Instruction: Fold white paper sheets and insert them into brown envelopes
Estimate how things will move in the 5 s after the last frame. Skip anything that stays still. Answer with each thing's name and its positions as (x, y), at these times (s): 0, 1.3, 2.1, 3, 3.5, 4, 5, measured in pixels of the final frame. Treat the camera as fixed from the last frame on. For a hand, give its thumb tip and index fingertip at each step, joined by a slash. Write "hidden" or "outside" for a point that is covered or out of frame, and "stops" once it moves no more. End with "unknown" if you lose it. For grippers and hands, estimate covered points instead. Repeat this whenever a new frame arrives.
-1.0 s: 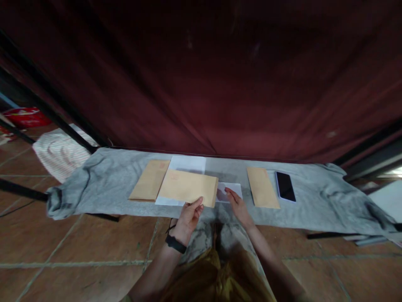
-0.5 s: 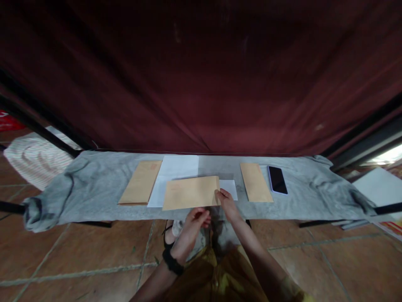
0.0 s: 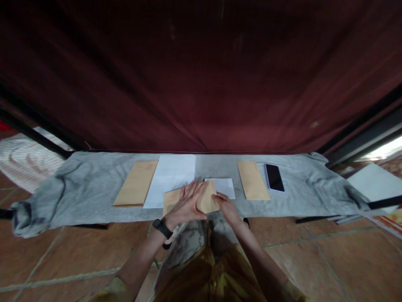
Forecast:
brown envelope: (189, 201) (193, 198) (178, 192) stops
left hand: (205, 219)/(204, 184) (207, 216)/(210, 184) (191, 205)/(197, 177) (189, 207)/(200, 180) (189, 207)/(199, 180) stops
right hand: (212, 196)/(210, 198) (215, 197)/(214, 198) (228, 195)/(223, 191) (202, 197)/(197, 190) (202, 199)/(198, 192) (229, 190)/(233, 185) (230, 187)/(229, 188)

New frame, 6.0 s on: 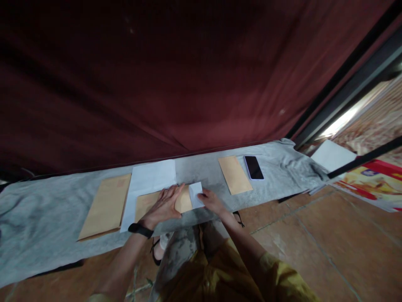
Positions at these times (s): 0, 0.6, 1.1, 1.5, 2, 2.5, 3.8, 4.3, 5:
left hand: (179, 215)/(183, 185) (180, 212)/(186, 185) (182, 215)/(186, 186) (182, 217)/(187, 186) (182, 216)/(187, 185) (182, 217)/(186, 186) (187, 215)/(188, 197) stops

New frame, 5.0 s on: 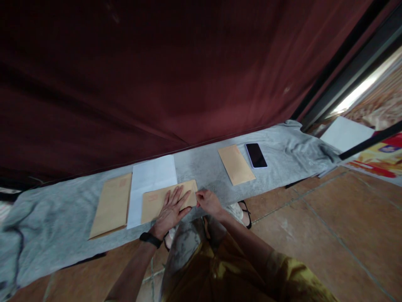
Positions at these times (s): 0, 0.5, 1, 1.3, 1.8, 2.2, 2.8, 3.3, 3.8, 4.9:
brown envelope: (169, 201) (169, 202) (171, 201) (169, 201) (194, 177) stops
left hand: (189, 209)/(190, 193) (189, 209)/(190, 193) (189, 209)/(194, 198) (185, 212)/(195, 201) (195, 208)/(199, 196) (197, 203)/(200, 200) (195, 201)/(198, 199) (211, 214)/(210, 200) (211, 213)/(211, 199) (201, 218)/(194, 202)
right hand: (198, 197)/(194, 203) (199, 198)/(194, 203) (195, 181)/(192, 179) (188, 181)/(188, 181) (210, 186)/(214, 188) (215, 194)/(213, 191) (212, 192)/(211, 193) (213, 191)/(212, 193) (210, 199)/(205, 194) (213, 204)/(210, 193)

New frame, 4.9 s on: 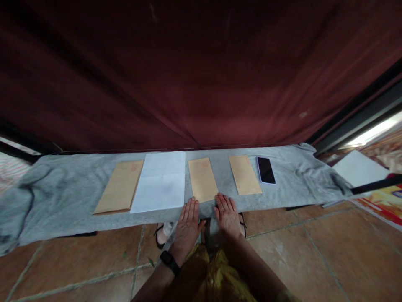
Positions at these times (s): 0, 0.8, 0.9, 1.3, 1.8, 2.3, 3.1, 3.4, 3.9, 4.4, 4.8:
brown envelope: (203, 180) (203, 179) (202, 179) (203, 178) (203, 179) (203, 178) (203, 179) (203, 178) (204, 172) (206, 178) (212, 174)
left hand: (202, 219)/(198, 202) (207, 217)/(207, 201) (204, 217)/(207, 201) (204, 218)/(207, 201) (206, 219)/(206, 202) (207, 220)/(208, 201) (204, 216)/(200, 201) (201, 201)/(198, 193) (211, 194)/(208, 189) (207, 196)/(202, 191) (208, 193)/(206, 184)
right hand: (216, 208)/(216, 196) (215, 208)/(215, 196) (212, 209)/(211, 197) (209, 210)/(207, 198) (212, 210)/(210, 199) (214, 211)/(212, 198) (210, 208)/(208, 197) (209, 208)/(207, 196) (215, 196)/(212, 190) (217, 193)/(219, 196) (217, 196)/(216, 198)

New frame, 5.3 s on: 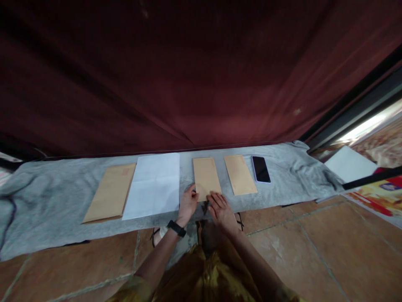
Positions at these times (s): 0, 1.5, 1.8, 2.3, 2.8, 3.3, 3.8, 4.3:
brown envelope: (207, 178) (205, 176) (212, 166) (241, 170) (239, 172) stops
left hand: (199, 194)/(199, 186) (202, 208)/(204, 199) (210, 191)/(206, 186) (242, 187)/(238, 184) (236, 189)/(230, 179) (234, 190)/(231, 179) (236, 196)/(237, 186) (179, 210)/(168, 196)
right hand: (211, 208)/(208, 197) (218, 192)/(217, 188) (231, 183)/(230, 180) (259, 185)/(257, 181) (258, 188)/(254, 184) (258, 188)/(254, 184) (259, 188)/(256, 184) (221, 204)/(216, 198)

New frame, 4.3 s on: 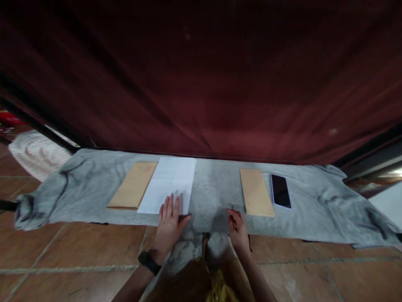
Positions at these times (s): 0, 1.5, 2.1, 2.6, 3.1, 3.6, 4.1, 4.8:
left hand: (188, 215)/(180, 199) (172, 214)/(171, 202) (172, 213)/(170, 201) (173, 213)/(171, 202) (173, 212)/(171, 202) (172, 212)/(170, 202) (170, 210)/(170, 201) (171, 220)/(181, 210)
right hand: (231, 219)/(226, 212) (186, 208)/(184, 201) (184, 214)/(183, 202) (191, 213)/(186, 206) (189, 213)/(186, 205) (188, 205)/(187, 201) (187, 206)/(183, 199) (200, 204)/(192, 192)

